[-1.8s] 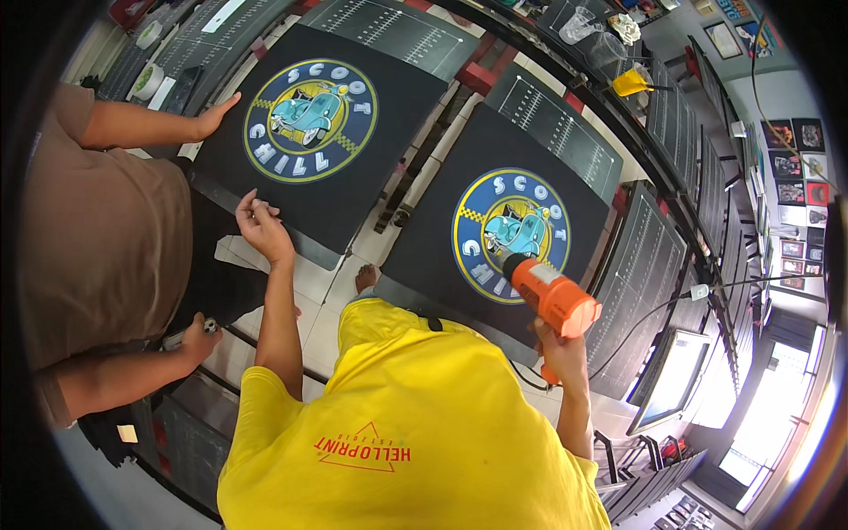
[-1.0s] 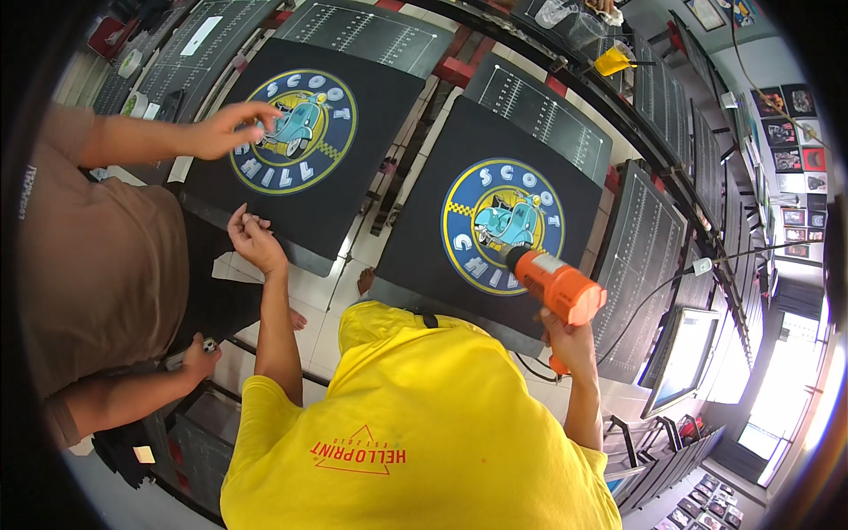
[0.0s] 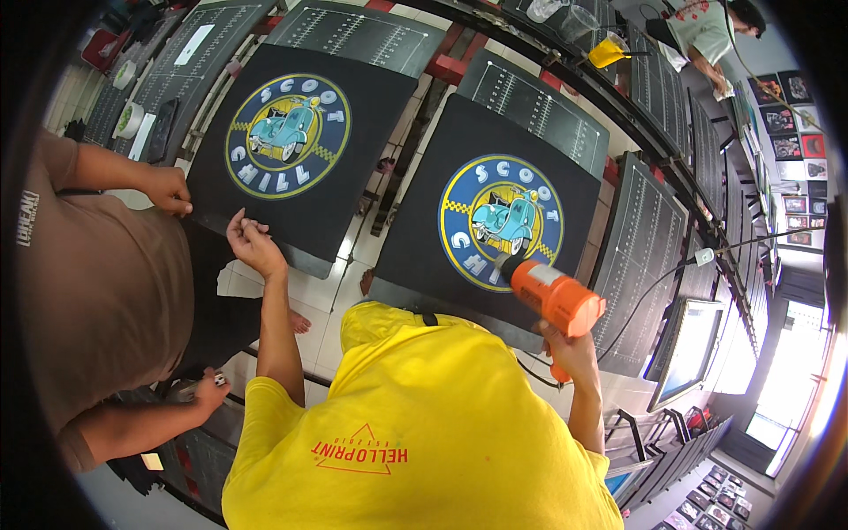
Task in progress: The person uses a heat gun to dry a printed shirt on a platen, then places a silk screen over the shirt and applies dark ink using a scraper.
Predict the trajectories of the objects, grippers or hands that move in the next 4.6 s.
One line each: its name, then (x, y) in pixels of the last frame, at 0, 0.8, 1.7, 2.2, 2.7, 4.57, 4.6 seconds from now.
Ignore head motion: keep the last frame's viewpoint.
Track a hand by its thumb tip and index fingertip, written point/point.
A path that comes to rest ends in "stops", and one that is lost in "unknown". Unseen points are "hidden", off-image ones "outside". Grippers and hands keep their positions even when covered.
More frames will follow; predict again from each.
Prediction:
orange heat gun: (555, 294) (563, 291) (567, 301) (563, 301) (557, 305) (553, 238) (558, 233)
right hand: (538, 325)/(547, 309) (548, 321)/(551, 315) (553, 331)/(557, 317) (548, 331)/(556, 310) (545, 333)/(552, 314) (542, 261)/(544, 255) (543, 259)/(544, 253)

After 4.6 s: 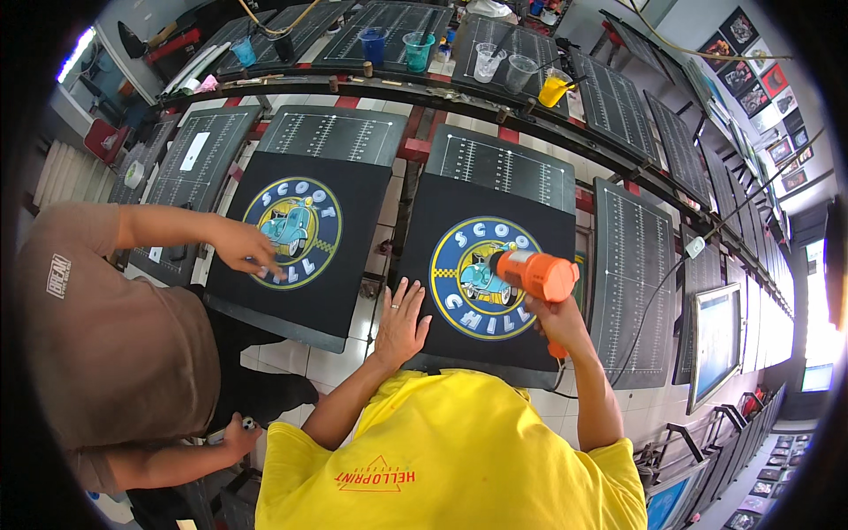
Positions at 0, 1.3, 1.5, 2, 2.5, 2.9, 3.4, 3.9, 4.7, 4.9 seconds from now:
orange heat gun: (535, 274) (540, 243) (530, 250) (524, 242) (525, 226) (538, 234) (554, 244) (571, 259) (585, 295) (591, 299)
left hand: (428, 318)/(423, 290) (429, 314)/(418, 285) (434, 311)/(423, 280) (453, 312)/(449, 284) (456, 315)/(452, 287) stops
right hand: (525, 301)/(528, 296) (527, 268)/(529, 269) (525, 270)/(527, 271) (517, 264)/(520, 262) (510, 249)/(512, 249) (531, 253)/(532, 258) (546, 262)/(548, 266) (563, 277)/(564, 278) (579, 311)/(580, 313) (579, 317)/(580, 318)

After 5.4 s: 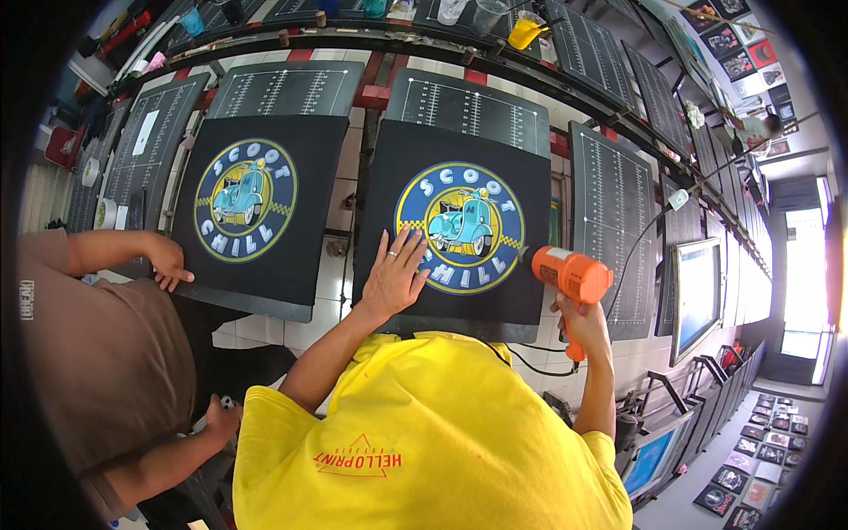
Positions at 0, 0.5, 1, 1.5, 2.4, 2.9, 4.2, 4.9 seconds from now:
orange heat gun: (570, 274) (551, 306) (540, 313) (563, 298) (499, 310) (493, 298) (563, 258) (567, 199)
left hand: (426, 272)/(423, 244) (425, 271)/(422, 245) (425, 271)/(424, 251) (424, 273)/(426, 256) (399, 253)/(402, 238) (394, 252)/(395, 234) (420, 265)/(420, 249) (428, 274)/(424, 246)
right hand: (554, 299)/(555, 298) (534, 337)/(543, 320) (533, 338)/(539, 321) (552, 320)/(555, 312) (496, 332)/(502, 305) (491, 321)/(495, 297) (558, 278)/(557, 276) (552, 221)/(553, 219)

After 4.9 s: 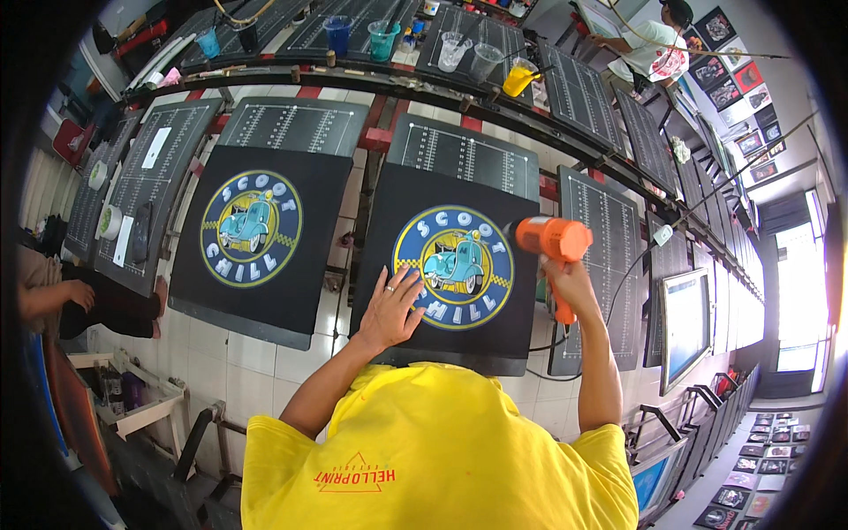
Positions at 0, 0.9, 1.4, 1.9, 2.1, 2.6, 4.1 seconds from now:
orange heat gun: (554, 240) (509, 205) (507, 198) (486, 197) (480, 196) (468, 205) (550, 268)
right hand: (540, 260)/(541, 259) (501, 224)/(505, 229) (494, 221)/(499, 225) (473, 221)/(478, 225) (468, 222)/(473, 226) (460, 230)/(466, 233) (541, 286)/(543, 289)

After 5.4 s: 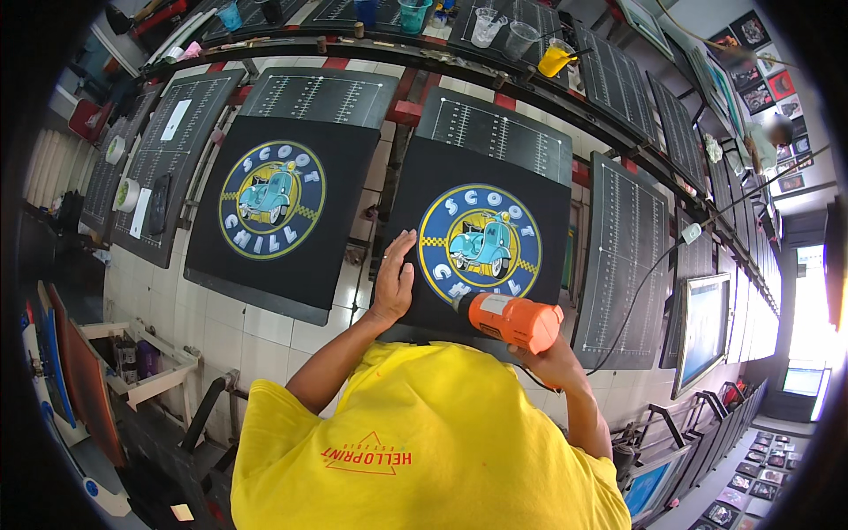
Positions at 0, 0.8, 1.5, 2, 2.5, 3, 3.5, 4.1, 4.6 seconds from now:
orange heat gun: (514, 319) (510, 214) (528, 223) (531, 214) (546, 223) (585, 289) (667, 364) (649, 326) (645, 309)
left hand: (410, 264)/(415, 238) (435, 276)/(437, 260) (441, 282)/(444, 266) (442, 283)/(443, 266) (440, 284)/(444, 267) (434, 280)/(440, 266) (420, 272)/(429, 261) (442, 280)/(446, 261) (468, 306)/(472, 280)
right hand: (515, 342)/(520, 314) (495, 241)/(499, 236) (515, 243)/(518, 241) (512, 241)/(515, 240) (532, 242)/(532, 246) (562, 304)/(563, 297) (633, 366)/(644, 356) (636, 343)/(651, 331) (634, 327)/(650, 312)

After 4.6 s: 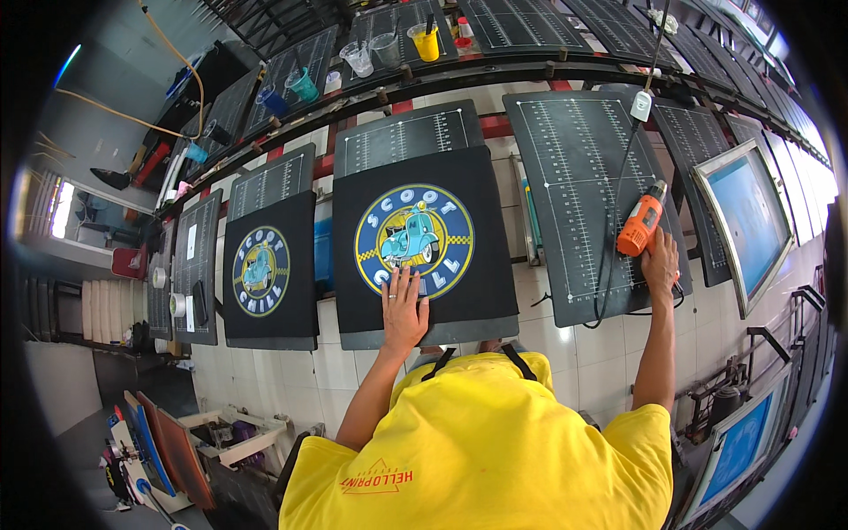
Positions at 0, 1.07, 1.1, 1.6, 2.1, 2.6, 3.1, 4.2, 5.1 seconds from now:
blue silk screen with metal frame: (746, 224) (746, 224) (746, 224) (746, 224) (746, 224) (746, 224) (746, 224) (754, 227) (784, 236)
left hand: (424, 299)/(416, 274) (430, 299)/(420, 272) (430, 299)/(419, 272) (430, 299)/(415, 270) (422, 304)/(420, 286) (475, 359)/(478, 345) (561, 371)/(567, 359) (696, 182)/(688, 163) (740, 191)/(725, 185)
right hand: (650, 252)/(659, 225) (650, 260)/(668, 239) (650, 260)/(668, 239) (651, 263)/(668, 239) (658, 274)/(671, 248) (686, 288)/(699, 276) (729, 317)/(736, 308) (745, 304)/(737, 302) (767, 320)/(764, 321)

